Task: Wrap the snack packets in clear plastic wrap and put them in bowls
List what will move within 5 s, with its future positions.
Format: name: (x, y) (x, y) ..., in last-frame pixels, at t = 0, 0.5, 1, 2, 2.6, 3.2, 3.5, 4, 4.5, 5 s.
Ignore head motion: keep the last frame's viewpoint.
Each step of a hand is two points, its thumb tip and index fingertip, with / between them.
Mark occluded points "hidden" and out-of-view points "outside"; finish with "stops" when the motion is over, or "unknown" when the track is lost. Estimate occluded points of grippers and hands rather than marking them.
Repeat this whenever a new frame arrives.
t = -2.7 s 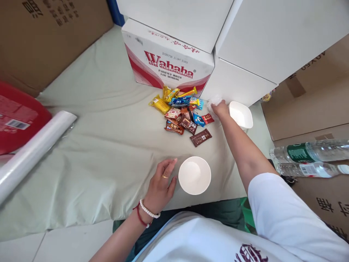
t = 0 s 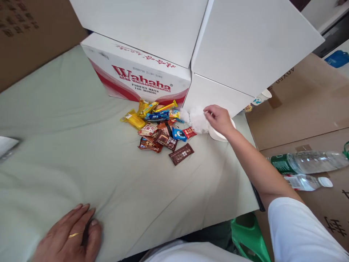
clear plastic wrap sheet: (200, 120) (199, 123) (193, 189) (176, 189) (182, 187) (175, 179) (169, 182) (164, 177) (148, 181) (159, 184)
right hand: (205, 114)/(203, 111) (203, 125)/(202, 120) (204, 195)/(203, 186) (212, 198)/(209, 196) (210, 199)/(210, 196) (181, 211)/(183, 192) (184, 190)/(184, 187) (180, 185)/(183, 180) (186, 176)/(195, 159) (185, 205)/(178, 214)

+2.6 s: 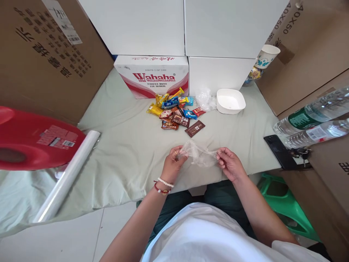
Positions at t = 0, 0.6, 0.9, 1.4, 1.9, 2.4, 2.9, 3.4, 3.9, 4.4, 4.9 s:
clear plastic wrap sheet: (198, 154) (192, 148) (188, 149) (184, 147) (172, 149) (182, 153) (174, 154) (177, 161) (176, 162) (178, 164) (180, 166)
left hand: (189, 156)/(185, 152) (178, 154)/(180, 154) (170, 154)/(171, 167) (165, 158)/(167, 169) (131, 153)/(132, 153) (165, 140)/(164, 144) (159, 142)/(159, 145) (145, 147)/(141, 148) (162, 166)/(161, 153) (162, 170)/(155, 154) (163, 171)/(156, 154)
right hand: (218, 150)/(220, 152) (195, 159)/(197, 151) (196, 147)/(197, 148) (192, 143)/(196, 143) (195, 135)/(202, 125) (199, 157)/(195, 162) (183, 156)/(175, 146) (214, 174)/(205, 178) (192, 160)/(186, 148) (201, 137)/(197, 134) (185, 124)/(181, 115)

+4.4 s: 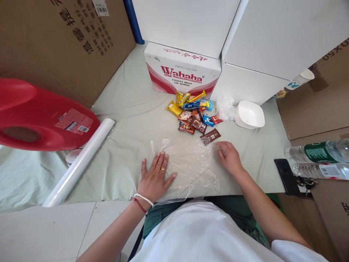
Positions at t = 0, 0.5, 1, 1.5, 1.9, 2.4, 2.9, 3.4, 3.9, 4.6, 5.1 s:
clear plastic wrap sheet: (187, 166) (188, 168) (188, 168) (188, 168) (188, 168) (188, 168) (188, 168) (185, 164) (183, 159) (177, 154) (175, 158)
brown snack packets: (199, 126) (203, 124) (214, 137) (189, 159) (196, 155) (181, 164) (182, 163) (188, 163) (188, 163) (191, 162) (183, 161)
right hand: (218, 148)/(213, 143) (203, 130)/(201, 120) (218, 143)/(215, 136) (196, 164)/(195, 156) (201, 161)/(200, 153) (185, 168)/(184, 158) (185, 166)/(183, 160) (203, 190)/(200, 176) (208, 168)/(203, 167) (185, 145)/(183, 137) (190, 165)/(184, 163)

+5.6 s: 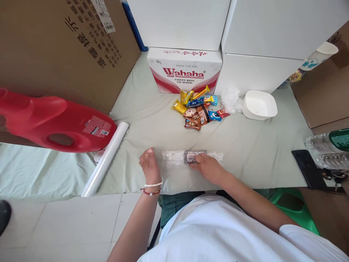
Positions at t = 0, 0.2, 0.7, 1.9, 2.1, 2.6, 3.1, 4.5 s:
clear plastic wrap sheet: (191, 157) (193, 158) (203, 158) (197, 154) (209, 155) (275, 113) (250, 104) (254, 107)
brown snack packets: (195, 156) (195, 158) (197, 155) (197, 153) (208, 155) (275, 113) (250, 104) (254, 107)
right hand: (198, 167)/(191, 168) (195, 166)/(191, 168) (215, 160)/(209, 156) (203, 153)/(197, 148) (219, 155)/(214, 156) (282, 111)/(282, 111) (264, 94)/(257, 102) (253, 154)/(256, 153)

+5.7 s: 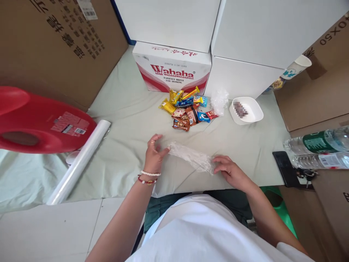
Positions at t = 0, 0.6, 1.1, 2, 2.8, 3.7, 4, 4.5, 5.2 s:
clear plastic wrap sheet: (191, 157) (188, 156) (203, 153) (191, 152) (190, 155) (201, 151) (199, 153) (205, 154) (198, 163)
left hand: (170, 147)/(161, 139) (185, 163)/(181, 164) (189, 153)/(186, 155) (171, 148)/(172, 153) (169, 170)/(162, 178) (182, 158)/(179, 144) (181, 169)/(177, 156) (187, 158)/(189, 152) (186, 170)/(185, 154)
right hand: (219, 169)/(216, 174) (194, 155)/(193, 157) (210, 154)/(209, 156) (206, 151)/(210, 153) (208, 152)/(211, 155) (222, 154)/(224, 156) (192, 170)/(189, 170) (181, 177)/(179, 175) (198, 127)/(194, 128)

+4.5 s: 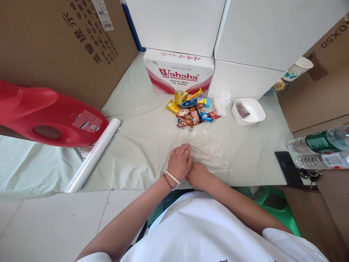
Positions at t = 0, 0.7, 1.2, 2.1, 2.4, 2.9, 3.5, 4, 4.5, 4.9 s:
clear plastic wrap sheet: (207, 151) (199, 159) stops
long yellow snack packets: (194, 95) (194, 95) (194, 95) (189, 96) (192, 98) (202, 90) (188, 110) (220, 149) (193, 157) (193, 156)
left hand: (190, 154)/(192, 149) (189, 166)/(188, 152) (189, 166)/(188, 152) (188, 165)/(188, 152) (188, 165)/(188, 152) (188, 165)/(188, 152) (188, 165)/(187, 151) (184, 161)/(185, 149) (180, 159)/(180, 146) (181, 159)/(180, 146)
right hand: (184, 173)/(182, 171) (201, 125)/(197, 127) (194, 106)/(193, 98) (197, 101)/(189, 93) (199, 105)/(197, 100) (197, 94)/(201, 94) (189, 120)/(189, 114) (222, 157)/(223, 155) (201, 161)/(198, 158) (198, 158)/(196, 151)

